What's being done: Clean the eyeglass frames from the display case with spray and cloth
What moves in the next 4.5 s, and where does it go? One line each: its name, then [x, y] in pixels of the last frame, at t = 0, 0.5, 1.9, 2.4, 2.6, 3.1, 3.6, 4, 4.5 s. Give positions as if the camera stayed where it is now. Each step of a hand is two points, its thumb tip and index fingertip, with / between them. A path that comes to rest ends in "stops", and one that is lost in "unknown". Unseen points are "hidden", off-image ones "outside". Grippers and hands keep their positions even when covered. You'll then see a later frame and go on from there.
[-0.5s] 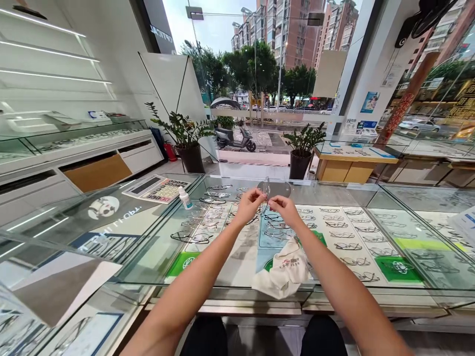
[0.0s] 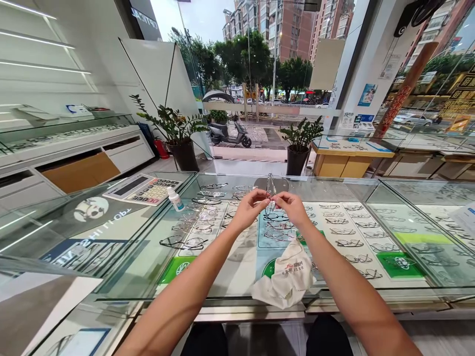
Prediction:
thin silver round eyeglasses: [270, 195] [278, 194] [270, 194] [279, 192] stops
small white spray bottle: [176, 200] [176, 200] [176, 200] [176, 200] [176, 200] [173, 195] [178, 181] [237, 188] [251, 193]
left hand: [271, 200]/[267, 197] [273, 203]/[271, 200] [270, 200]/[259, 199] [242, 184]/[231, 177] [192, 179]/[167, 182] [182, 184]/[163, 193] [191, 176]/[178, 176] [237, 178]/[237, 185] [257, 190]/[255, 185]
right hand: [273, 197]/[272, 201] [287, 188]/[298, 180] [273, 197]/[265, 196] [275, 194]/[271, 195] [279, 192]/[274, 194] [278, 193]/[274, 195] [280, 191]/[276, 194] [279, 192]/[275, 194] [277, 194]/[272, 198]

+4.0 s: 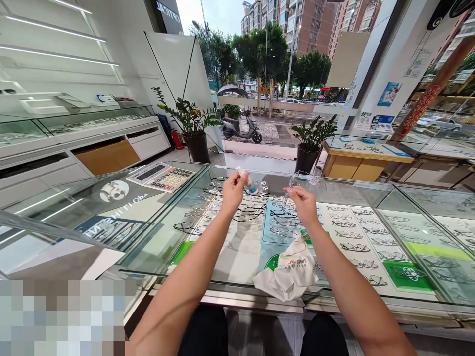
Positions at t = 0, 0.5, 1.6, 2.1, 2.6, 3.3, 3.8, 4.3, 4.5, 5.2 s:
thin silver round eyeglasses: [289, 191] [286, 191] [277, 199] [276, 198] [279, 196] [286, 193] [288, 194] [288, 194] [289, 193] [297, 189]
small white spray bottle: [247, 182] [260, 188] [264, 193] [264, 194] [263, 195] [266, 198] [193, 175] [187, 184] [185, 188] [191, 191]
left hand: [248, 172]/[247, 179] [266, 186]/[264, 181] [270, 191]/[267, 199] [269, 189]/[267, 197] [271, 191]/[267, 199] [275, 194]/[270, 200] [200, 178]/[196, 171] unknown
right hand: [288, 189]/[283, 191] [286, 191]/[280, 194] [276, 202]/[271, 208] [274, 204]/[269, 209] [279, 198]/[273, 203] [285, 191]/[279, 193] [289, 190]/[283, 191] [289, 190]/[282, 191] [289, 189]/[282, 191] [298, 185]/[292, 185]

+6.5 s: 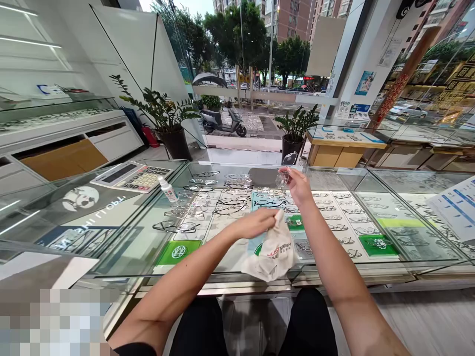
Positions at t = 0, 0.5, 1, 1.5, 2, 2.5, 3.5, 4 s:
thin silver round eyeglasses: [286, 172] [277, 157] [265, 133] [273, 140] stops
beige cleaning cloth: [272, 251] [244, 177] [253, 170] [256, 168] [261, 167] [261, 161] [263, 161] [264, 165]
left hand: [276, 222]/[272, 226] [262, 144]/[254, 157] [258, 136]/[257, 147] [267, 134]/[267, 146] [277, 144]/[273, 149] [283, 150]/[281, 143] [282, 147]/[280, 147] [283, 155]/[280, 157]
right hand: [288, 169]/[282, 169] [283, 142]/[275, 149] [269, 129]/[262, 138] [274, 131]/[266, 133] [278, 128]/[266, 133] [276, 131]/[272, 137] [275, 132]/[274, 138] [277, 135]/[277, 141]

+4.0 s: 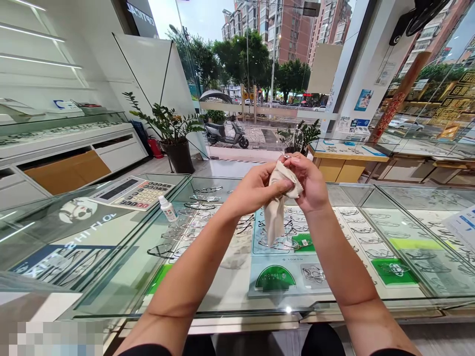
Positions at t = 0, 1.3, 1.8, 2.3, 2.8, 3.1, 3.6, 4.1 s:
thin silver round eyeglasses: [286, 166] [282, 166] [271, 177] [275, 174] stops
beige cleaning cloth: [278, 195] [270, 188] [259, 181] [265, 188] [264, 194] [269, 185] [266, 191] [266, 189]
left hand: [299, 182]/[291, 181] [274, 153]/[266, 175] [263, 146]/[266, 160] [277, 170]/[270, 158] [270, 156]/[267, 168] [279, 178]/[271, 163] [273, 156]/[269, 165] [283, 173]/[271, 163]
right hand: [290, 158]/[289, 165] [287, 159]/[287, 166] [269, 177]/[274, 184] [273, 172]/[277, 179] [273, 176]/[277, 182] stops

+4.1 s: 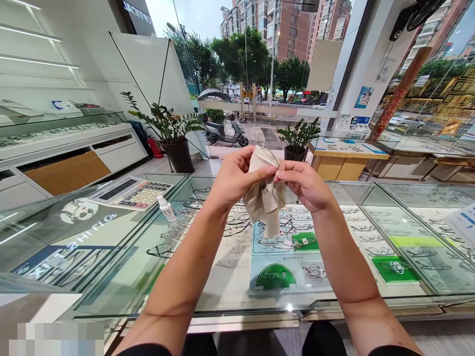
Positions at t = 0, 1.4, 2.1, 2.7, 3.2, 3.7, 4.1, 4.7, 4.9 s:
thin silver round eyeglasses: [276, 174] [269, 178] [268, 180] [282, 169] [283, 177] [276, 154] [272, 147] [277, 141] [276, 141]
beige cleaning cloth: [264, 188] [260, 188] [259, 187] [249, 179] [242, 179] [232, 173] [226, 176] stops
left hand: [282, 171]/[270, 162] [263, 145]/[260, 164] [270, 152]/[261, 160] [238, 133]/[245, 145] [280, 177]/[265, 141] [266, 160]/[242, 127] [265, 162]/[235, 129] [263, 160]/[241, 126] [263, 159]/[240, 127]
right hand: [273, 174]/[280, 180] [266, 174]/[273, 181] [263, 174]/[271, 182] [288, 159]/[290, 165] [285, 169]/[290, 179] [298, 166]/[306, 136] [287, 171]/[307, 136] [299, 162]/[310, 132] [298, 161]/[307, 133]

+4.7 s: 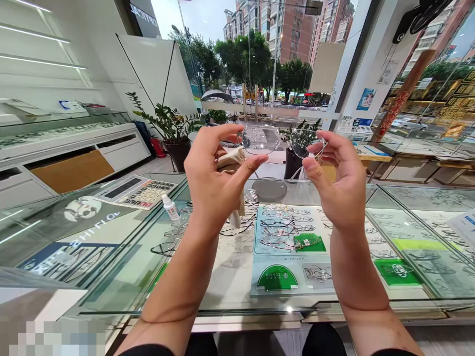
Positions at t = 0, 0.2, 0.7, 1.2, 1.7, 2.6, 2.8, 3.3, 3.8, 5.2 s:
left hand: [269, 159]/[248, 126] [269, 159]/[247, 127] [270, 161]/[245, 124] [277, 173]/[252, 125] [274, 167]/[250, 122] [270, 155]/[251, 133] [269, 154]/[248, 133] [274, 156]/[246, 133] [275, 158]/[246, 130] [270, 153]/[248, 128]
right hand: [304, 162]/[315, 132] [303, 161]/[312, 134] [300, 160]/[307, 135] [296, 163]/[298, 142] [298, 163]/[307, 137] [299, 161]/[318, 133] [300, 161]/[317, 134] [299, 161]/[307, 138] [299, 162]/[310, 136] [303, 160]/[323, 129]

